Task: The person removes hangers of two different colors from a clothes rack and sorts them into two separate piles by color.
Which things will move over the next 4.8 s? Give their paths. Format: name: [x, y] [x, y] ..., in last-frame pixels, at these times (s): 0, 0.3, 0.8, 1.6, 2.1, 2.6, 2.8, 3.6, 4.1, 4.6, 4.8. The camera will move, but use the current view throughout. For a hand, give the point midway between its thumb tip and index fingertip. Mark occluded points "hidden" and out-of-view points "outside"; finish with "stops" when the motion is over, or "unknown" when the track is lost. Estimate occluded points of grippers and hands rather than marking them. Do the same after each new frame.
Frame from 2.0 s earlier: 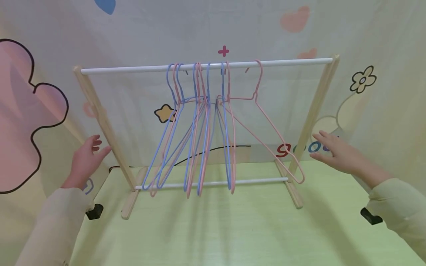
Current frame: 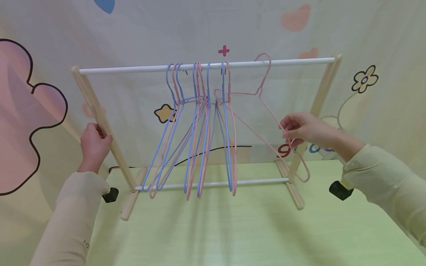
pink wire hanger: [260, 118] [268, 115] [304, 115] [319, 176] [304, 206] [297, 223] [295, 226] [293, 230] stops
right hand: [279, 133] [290, 129] [332, 131] [351, 174] [332, 197] [325, 213] [325, 218] [318, 217] [303, 195] [282, 170] [273, 156]

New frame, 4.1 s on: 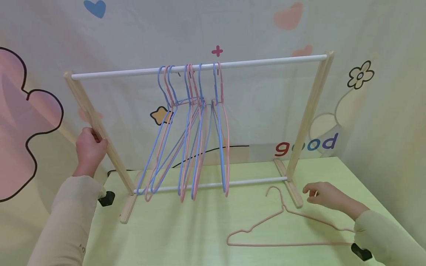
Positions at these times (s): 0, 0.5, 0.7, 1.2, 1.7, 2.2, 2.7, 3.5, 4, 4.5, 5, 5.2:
pink wire hanger: [225, 132] [225, 132] [225, 132] [225, 132] [225, 132] [226, 132] [241, 120] [291, 145] [297, 181] [301, 208] [300, 232] [300, 235]
right hand: [300, 194] [278, 169] [268, 155] [242, 131] [227, 124] [226, 124] [242, 117] [302, 147] [313, 175] [316, 197] [318, 216] [318, 218]

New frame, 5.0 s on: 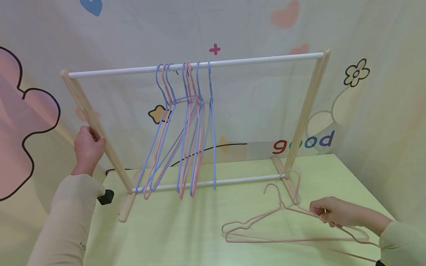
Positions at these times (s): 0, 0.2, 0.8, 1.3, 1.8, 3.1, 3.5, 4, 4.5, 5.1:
pink wire hanger: [298, 228] [297, 231] [292, 225] stops
blue wire hanger: [213, 129] [213, 129] [213, 129] [213, 129] [213, 129] [213, 129] [213, 129] [211, 130] [228, 120] [264, 137]
right hand: [315, 213] [315, 214] [303, 204] [296, 204] [295, 202] [239, 136] [219, 124] [212, 121] [230, 114] [270, 140]

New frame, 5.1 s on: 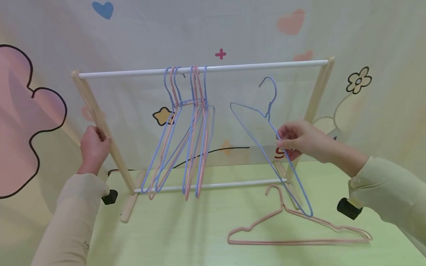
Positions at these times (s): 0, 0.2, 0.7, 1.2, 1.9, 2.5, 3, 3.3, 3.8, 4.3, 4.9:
blue wire hanger: [270, 140] [274, 150] [270, 177] [255, 204] [222, 230] [185, 235] [168, 239] [161, 240] [157, 253] [159, 256] [162, 252]
right hand: [275, 143] [280, 153] [281, 177] [269, 200] [241, 219] [207, 221] [190, 222] [184, 223] [179, 226] [180, 226] [198, 204]

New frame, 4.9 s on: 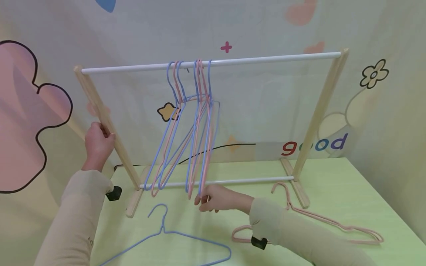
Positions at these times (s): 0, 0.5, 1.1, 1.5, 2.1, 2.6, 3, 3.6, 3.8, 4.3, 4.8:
blue wire hanger: [210, 129] [210, 129] [210, 129] [210, 130] [225, 120] [257, 130] [269, 164] [257, 213] [247, 226] [214, 247] [188, 249]
right hand: [202, 202] [218, 156] [212, 127] [209, 124] [223, 115] [256, 125] [273, 159] [270, 203] [264, 214] [237, 228] [211, 229]

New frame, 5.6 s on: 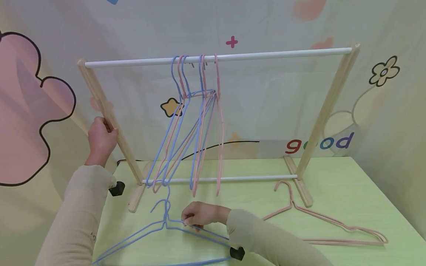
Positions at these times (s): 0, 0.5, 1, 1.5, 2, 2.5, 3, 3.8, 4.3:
blue wire hanger: [167, 248] [167, 248] [167, 248] [158, 254] [142, 253] [142, 253] [140, 254] [140, 254] [156, 253]
blue wire hanger: [167, 243] [167, 247] [167, 250] [160, 252] [145, 249] [146, 247] [141, 244] [140, 251] [157, 251]
right hand: [191, 219] [191, 222] [191, 227] [183, 231] [176, 241] [175, 240] [171, 239] [170, 251] [182, 235]

